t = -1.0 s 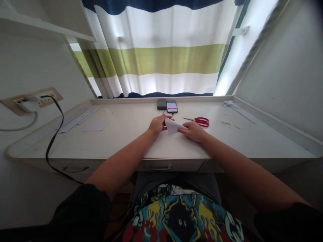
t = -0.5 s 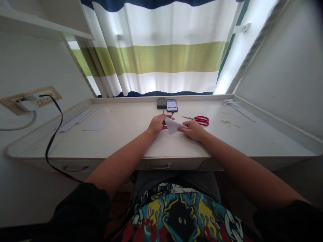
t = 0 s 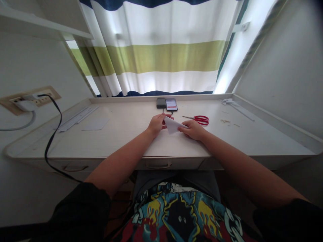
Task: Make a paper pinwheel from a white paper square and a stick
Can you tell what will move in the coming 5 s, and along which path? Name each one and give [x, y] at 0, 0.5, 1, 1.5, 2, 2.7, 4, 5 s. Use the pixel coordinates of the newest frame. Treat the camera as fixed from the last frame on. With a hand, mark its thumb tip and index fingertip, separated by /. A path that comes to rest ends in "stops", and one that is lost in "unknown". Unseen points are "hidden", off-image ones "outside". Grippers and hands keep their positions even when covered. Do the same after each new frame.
left hand: [165, 113]/[171, 116] [167, 114]/[167, 117] [168, 116]/[167, 114] [167, 115]/[167, 115] [167, 115]/[167, 115] [165, 115]/[166, 115] [159, 113]/[159, 113] unknown
right hand: [178, 129]/[183, 132] [178, 129]/[182, 132] [178, 129]/[181, 132] [178, 129]/[181, 131] [178, 129]/[182, 132] [178, 129]/[181, 132] [186, 122]/[180, 118] [189, 115]/[187, 116]

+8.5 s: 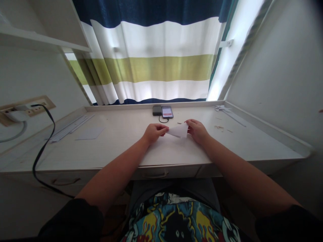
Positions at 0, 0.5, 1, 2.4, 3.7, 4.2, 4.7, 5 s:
folded white paper: [180, 130] [178, 128] [172, 117] [165, 123] [162, 128] stops
left hand: [169, 130]/[169, 129] [170, 129]/[169, 129] [166, 124]/[165, 124] [163, 122]/[162, 125] [152, 117]/[152, 116] [151, 117]/[151, 117] [157, 118]/[156, 120] [157, 118]/[156, 120]
right hand: [185, 121]/[182, 121] [179, 120]/[176, 120] [173, 119]/[170, 121] [165, 129]/[164, 128] [162, 135]/[162, 134] [162, 134]/[162, 133] stops

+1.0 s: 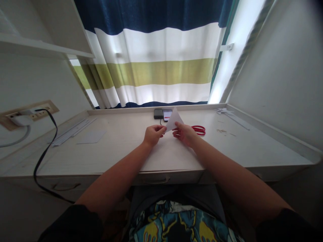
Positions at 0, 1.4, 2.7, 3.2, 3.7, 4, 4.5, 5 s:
folded white paper: [173, 121] [166, 126] [163, 132] [163, 132] [165, 130] [165, 131] [170, 122] [171, 124]
left hand: [167, 128]/[166, 128] [164, 125]/[163, 129] [154, 121]/[153, 120] [152, 120]/[152, 120] [158, 121]/[158, 124] [158, 121]/[157, 124] [172, 137]/[169, 140] [172, 139]/[168, 140]
right hand: [175, 123]/[172, 124] [166, 133]/[166, 132] [164, 139]/[164, 137] [164, 138]/[163, 137] [166, 137]/[165, 135] [165, 136]/[165, 135] [170, 130]/[170, 129] [171, 130]/[171, 128]

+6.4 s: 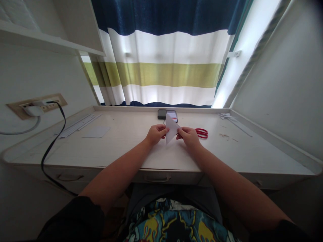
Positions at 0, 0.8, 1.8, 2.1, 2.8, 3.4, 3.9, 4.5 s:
left hand: [170, 129]/[169, 129] [170, 130]/[166, 124] [171, 132]/[170, 124] [171, 131]/[171, 128] [172, 129]/[170, 127] [171, 128]/[174, 131] [173, 134]/[174, 135] [173, 133]/[174, 136]
right hand: [177, 130]/[175, 129] [176, 130]/[175, 130] [178, 129]/[178, 127] [178, 130]/[178, 127] [180, 127]/[178, 127] [182, 125]/[180, 124] [181, 126]/[179, 125] [178, 129]/[176, 129]

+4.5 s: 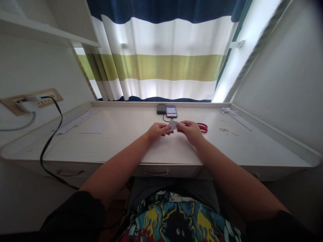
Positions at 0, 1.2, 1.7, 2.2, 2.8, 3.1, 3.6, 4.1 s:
folded white paper: [173, 125] [172, 128] [173, 127] [172, 126] [172, 128] [169, 132] [167, 132] [166, 130]
left hand: [172, 127]/[173, 131] [173, 130]/[172, 131] [172, 129]/[169, 128] [171, 128]/[170, 125] [171, 127]/[170, 126] [173, 129]/[172, 128] [171, 126]/[170, 127] [169, 123]/[167, 124]
right hand: [178, 124]/[176, 123] [173, 128]/[174, 130] [173, 129]/[174, 130] [174, 129]/[174, 129] [173, 130]/[174, 131] [171, 134]/[173, 136] stops

